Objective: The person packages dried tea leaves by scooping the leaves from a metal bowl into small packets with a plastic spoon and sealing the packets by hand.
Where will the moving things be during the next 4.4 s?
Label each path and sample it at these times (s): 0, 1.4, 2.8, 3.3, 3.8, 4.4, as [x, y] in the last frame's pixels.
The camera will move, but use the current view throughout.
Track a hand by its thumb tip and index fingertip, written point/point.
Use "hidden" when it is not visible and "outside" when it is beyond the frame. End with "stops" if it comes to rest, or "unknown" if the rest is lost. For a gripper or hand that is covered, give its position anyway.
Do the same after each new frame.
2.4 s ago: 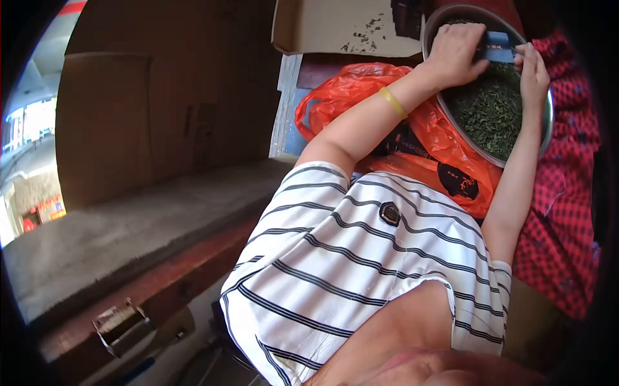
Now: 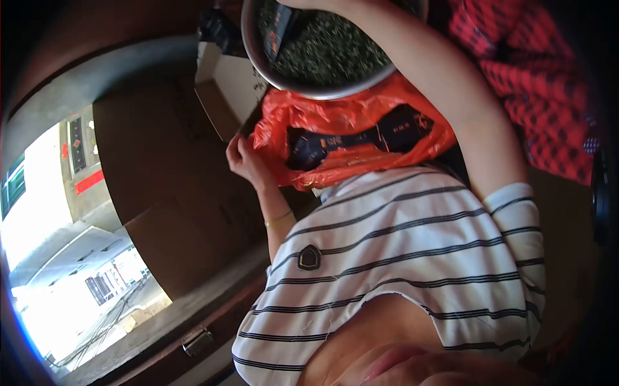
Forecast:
small black tea packet: [280, 29] [258, 18] stops
clear plastic spoon: hidden outside hidden [239, 7] outside outside
left hand: [233, 135]/[228, 130] [273, 15]/[254, 11] [271, 17]/[256, 16] [275, 18]/[258, 16] [271, 17]/[258, 16] [269, 17]/[254, 16]

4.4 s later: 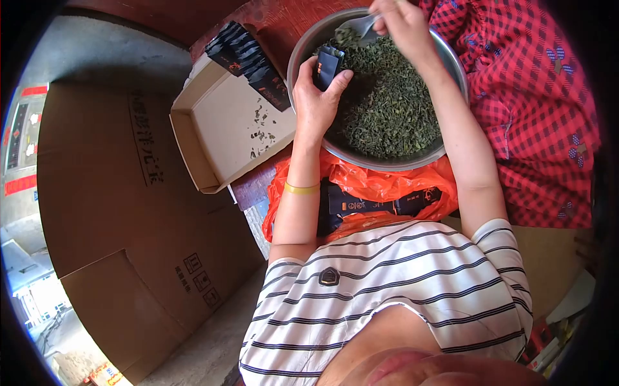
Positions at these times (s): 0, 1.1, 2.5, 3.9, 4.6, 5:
clear plastic spoon: [363, 27] [358, 55] hidden [348, 39] [347, 43] [346, 45]
right hand: [375, 2]/[368, 13] [344, 32]/[354, 35] [339, 53]/[346, 57] [371, 23]/[366, 27] [370, 23]/[364, 29] [366, 24]/[362, 30]

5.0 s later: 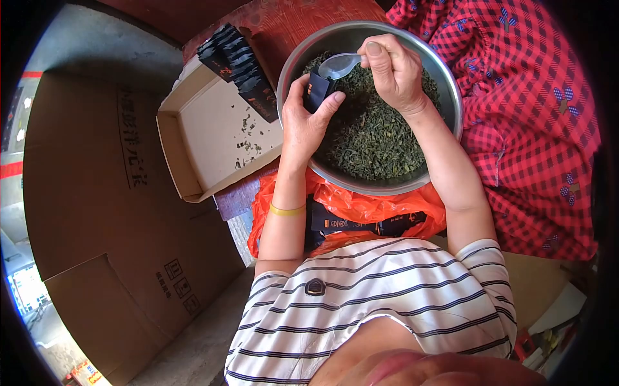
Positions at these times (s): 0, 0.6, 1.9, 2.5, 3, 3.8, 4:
small black tea packet: [320, 90] [319, 89] [335, 131] [324, 104] [312, 84] [305, 98] [282, 100]
clear plastic spoon: [344, 64] [342, 64] [363, 109] [351, 76] [330, 59] [334, 74] [341, 94]
metal bowl of tea leaves: [369, 107] [369, 107] [373, 131] [372, 116] [365, 105] stops
left hand: [343, 96]/[315, 79] [341, 93]/[317, 79] [356, 140]/[328, 116] [345, 111]/[325, 95] [335, 92]/[304, 74] [328, 94]/[297, 85] [307, 90]/[276, 85]
right hand: [369, 43]/[363, 48] [459, 50]/[450, 16] [402, 62]/[398, 42] [400, 34]/[392, 28] [337, 79]/[317, 60] [332, 51]/[338, 55] [332, 76]/[341, 75]

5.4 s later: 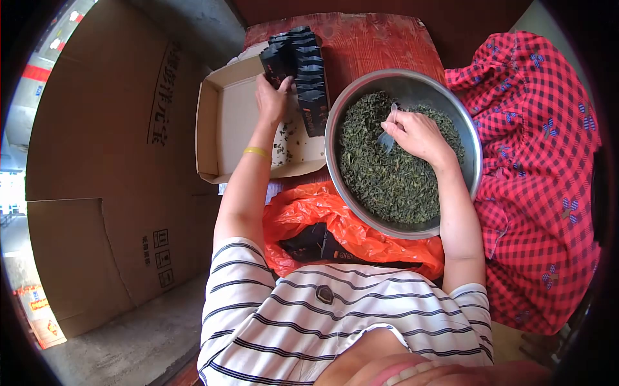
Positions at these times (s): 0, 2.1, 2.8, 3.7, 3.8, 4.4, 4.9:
small black tea packet: hidden hidden hidden hidden hidden [398, 101] [376, 85]
left hand: [291, 80]/[270, 75] [391, 258]/[389, 254] [395, 261]/[406, 251] [391, 262]/[397, 254] [395, 264]/[398, 257] [384, 106]/[384, 108] [363, 93]/[357, 81]
right hand: [385, 125]/[393, 128] [393, 107]/[399, 118] [389, 106]/[398, 114] [391, 108]/[399, 115] [391, 107]/[399, 114] [402, 97]/[395, 97] [391, 99]/[391, 109]

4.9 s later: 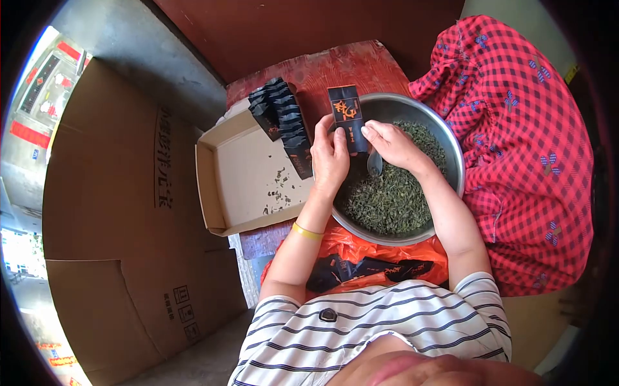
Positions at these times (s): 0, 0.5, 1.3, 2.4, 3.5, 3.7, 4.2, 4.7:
small black tea packet: [348, 119] [374, 151] [372, 140] [373, 144] [358, 135] [360, 135] [364, 140] [359, 135]
clear plastic spoon: [374, 160] [389, 151] [413, 135] hidden hidden [379, 133] [388, 119] [393, 109]
left hand: [338, 129]/[331, 119] [359, 155]/[368, 126] [387, 160]/[357, 131] [391, 163]/[360, 133] [379, 148]/[347, 125] [381, 148]/[348, 125] [385, 153]/[352, 130] [379, 145]/[345, 125]
right hand: [363, 128]/[366, 137] [377, 142]/[387, 150] [422, 87]/[410, 102] [384, 110]/[380, 115] [368, 129]/[373, 130] [375, 114]/[379, 126] [402, 99]/[396, 104] [409, 96]/[406, 97]

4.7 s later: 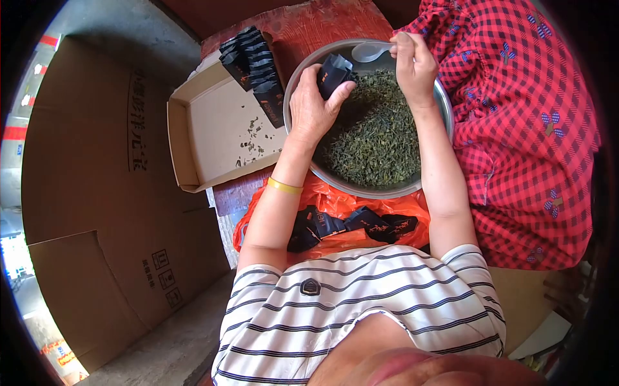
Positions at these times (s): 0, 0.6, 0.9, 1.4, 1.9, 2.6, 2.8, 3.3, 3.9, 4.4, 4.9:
small black tea packet: [334, 76] [328, 77] [335, 79] [329, 76] [327, 74] [331, 77] [329, 76] [329, 76] [332, 77] [328, 74] [345, 93]
clear plastic spoon: [372, 50] [366, 73] [372, 50] [369, 70] [361, 81] [362, 51] [364, 73] [368, 67] [359, 61] [362, 63] [360, 67]
left hand: [356, 87]/[319, 67] [347, 84]/[314, 66] [350, 90]/[321, 68] [348, 84]/[316, 65] [345, 82]/[314, 63] [349, 86]/[316, 64] [347, 84]/[315, 64] [347, 85]/[315, 64] [350, 89]/[316, 65] [348, 84]/[314, 63] [359, 105]/[332, 80]
right hand: [391, 37]/[388, 39] [364, 50]/[365, 64] [398, 31]/[385, 38] [373, 50]/[378, 52] [360, 57]/[364, 69] [379, 43]/[380, 41] [363, 55]/[369, 56] [374, 43]/[373, 53] [369, 48]/[370, 48] [375, 44]/[376, 47] [360, 87]/[363, 88]

